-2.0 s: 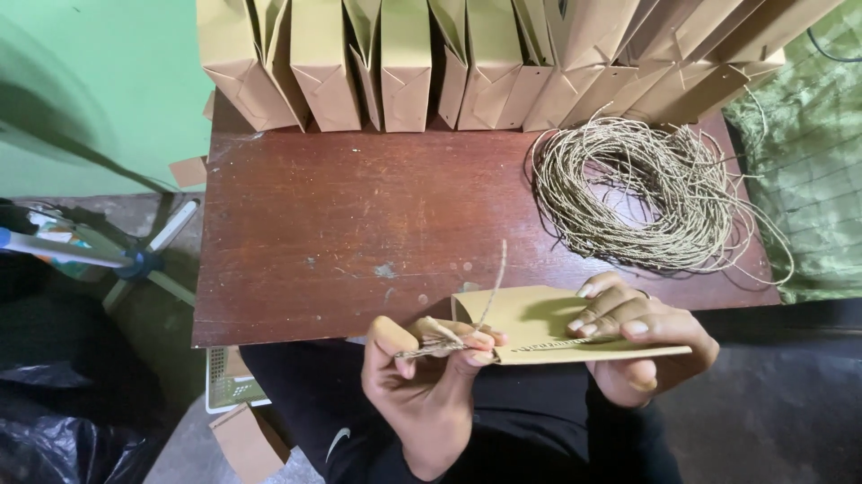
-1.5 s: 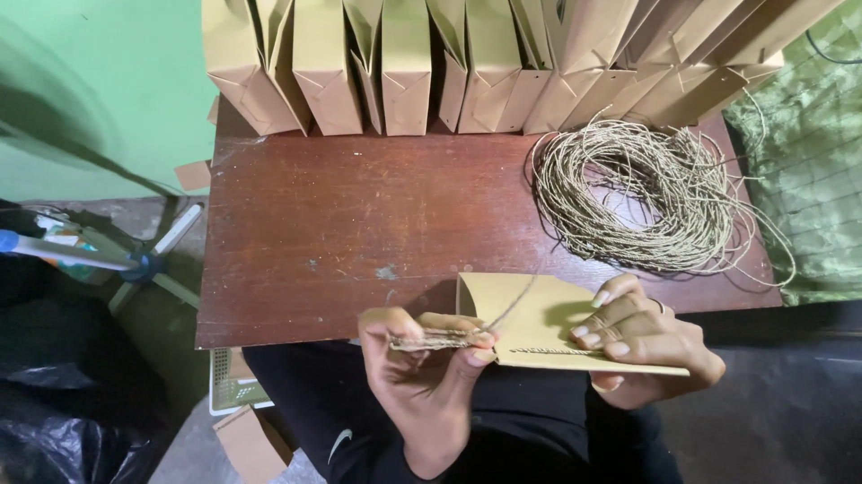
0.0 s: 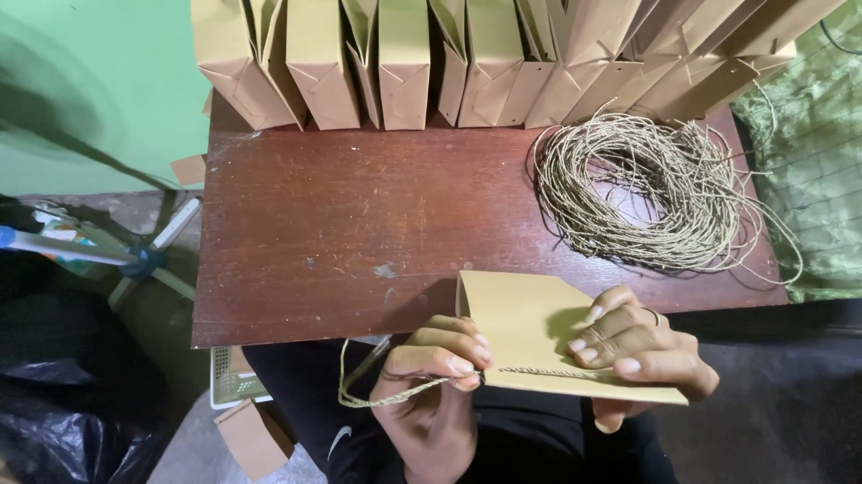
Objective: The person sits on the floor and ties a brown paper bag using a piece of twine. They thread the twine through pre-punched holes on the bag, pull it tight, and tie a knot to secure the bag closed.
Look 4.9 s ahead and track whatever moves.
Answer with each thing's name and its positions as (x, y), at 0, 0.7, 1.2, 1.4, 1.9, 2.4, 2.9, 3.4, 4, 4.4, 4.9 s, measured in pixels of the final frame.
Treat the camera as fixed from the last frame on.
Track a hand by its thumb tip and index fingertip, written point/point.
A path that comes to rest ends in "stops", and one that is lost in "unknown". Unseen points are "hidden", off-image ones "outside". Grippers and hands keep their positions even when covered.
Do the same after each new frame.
brown paper bag with window: (545, 333) (538, 326) (538, 329) (535, 326) (539, 325) (538, 327) (540, 326) (543, 334) (551, 345) stops
short piece of twine: (461, 376) (465, 372) (464, 385) (462, 373) (473, 365) (480, 358) (517, 360) (531, 366) (543, 389) (557, 399) (551, 384)
left hand: (468, 370)/(461, 374) (469, 368)/(461, 376) (473, 388)/(464, 389) (468, 366)/(461, 374) (479, 363)/(472, 364) (486, 368)/(478, 366) (481, 370)/(505, 361) (534, 406)/(521, 377) (540, 429)/(525, 407) (547, 444)/(538, 420) (532, 432)/(524, 414)
right hand: (608, 429)/(628, 369) (676, 380)/(634, 352) (685, 378)/(638, 348) (673, 371)/(641, 347) (656, 383)/(640, 350) (662, 393)/(639, 356) (662, 389)/(639, 356) (682, 411)/(618, 362) (667, 407)/(636, 376) (571, 404)/(557, 378) (592, 388)/(577, 326)

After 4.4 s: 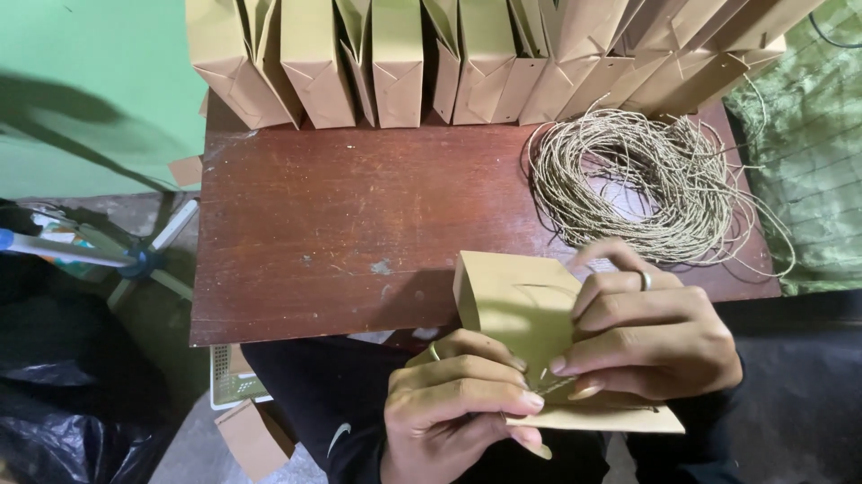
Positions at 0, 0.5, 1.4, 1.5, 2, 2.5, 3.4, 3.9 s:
brown paper bag with window: (545, 339) (546, 337) (543, 330) (543, 338) (562, 354) (514, 328) (479, 264) (483, 246)
short piece of twine: (552, 386) (547, 372) (533, 348) (536, 352) (594, 375) (528, 333) (523, 325) (532, 311)
left hand: (542, 429)/(533, 407) (528, 418)/(520, 401) (508, 398)/(496, 383) (511, 412)/(507, 399) (538, 475)/(580, 470) (468, 385)/(478, 385) (486, 359)/(471, 361) (484, 350)/(479, 354)
right hand: (566, 391)/(552, 366) (587, 376)/(572, 315) (648, 297)/(630, 295) (637, 275)/(646, 276) (664, 272)/(660, 244) (658, 272)/(657, 258) (599, 277)/(594, 291) (607, 262)/(600, 283)

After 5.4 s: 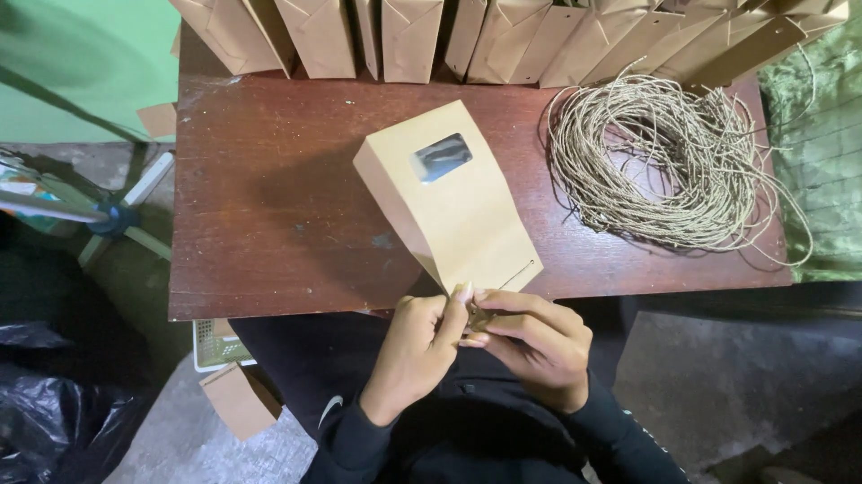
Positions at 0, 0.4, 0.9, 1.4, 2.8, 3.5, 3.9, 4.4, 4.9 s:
brown paper bag with window: (451, 204) (449, 210) (449, 220) (455, 219) (464, 192) stops
short piece of twine: (482, 298) (479, 306) (479, 307) (484, 307) (495, 282) (509, 281) stops
left hand: (467, 288)/(449, 342) (473, 297)/(491, 335) (471, 308)/(479, 351) (471, 307)/(466, 344) (467, 295)/(472, 286) (478, 285)/(480, 292) (478, 281)/(483, 291) (486, 283)/(481, 295) (475, 285)/(483, 293)
right hand: (472, 334)/(483, 324) (472, 321)/(479, 311) (477, 321)/(485, 301) (493, 294)/(511, 288) (506, 285)/(518, 289) (508, 289)/(518, 291) (508, 293)/(517, 294) (508, 288)/(519, 290) (513, 289)/(515, 283)

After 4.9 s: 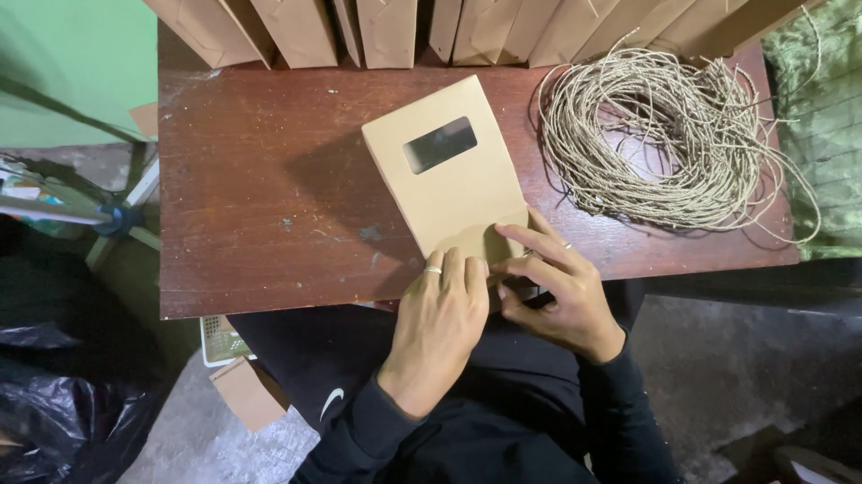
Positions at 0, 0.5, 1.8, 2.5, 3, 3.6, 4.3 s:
right hand: (502, 280)/(503, 273) (501, 270)/(511, 274) (511, 267)/(512, 266) (514, 265)/(512, 266) (516, 275)/(507, 269) (522, 259)/(509, 249) (515, 251)/(507, 253)

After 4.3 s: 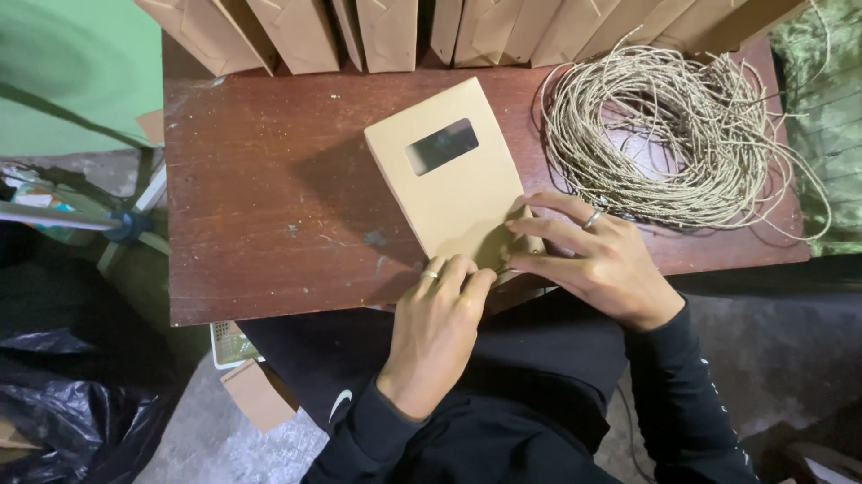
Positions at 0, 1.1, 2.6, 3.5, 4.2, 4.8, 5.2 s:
short piece of twine: (504, 273) (491, 269) (468, 267) (494, 272) (507, 265) (507, 267) (513, 262)
left hand: (467, 293)/(485, 283) (478, 284)/(480, 268) (486, 285)/(467, 285) (465, 291)/(478, 278) (469, 289)/(483, 275) (477, 274)/(478, 272) (481, 264)/(486, 272)
right hand: (521, 254)/(513, 256) (501, 279)/(500, 255) (470, 249)/(466, 248) (502, 269)/(509, 262) (499, 281)/(508, 278) (505, 276)/(511, 272) (505, 276)/(516, 275)

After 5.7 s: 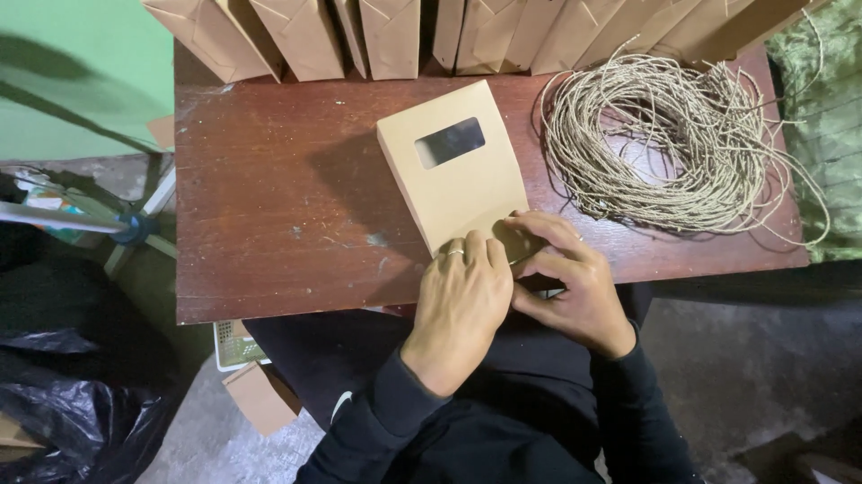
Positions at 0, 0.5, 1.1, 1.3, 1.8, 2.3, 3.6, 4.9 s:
short piece of twine: (516, 263) (509, 268) (512, 267) (512, 267) (511, 262) (507, 257) (500, 272) (493, 264)
left hand: (489, 263)/(489, 265) (483, 276)/(487, 270) (483, 276)/(487, 270) (484, 275)/(488, 271) (486, 271)/(485, 280) (484, 272)/(487, 283) (471, 262)/(476, 276) (486, 276)/(475, 270)
right hand: (501, 278)/(517, 276) (504, 274)/(510, 273) (506, 275)/(506, 261) (508, 268)/(512, 263) (507, 272)/(517, 264) (511, 263)/(511, 258) (510, 274)/(492, 272) (510, 275)/(498, 260)

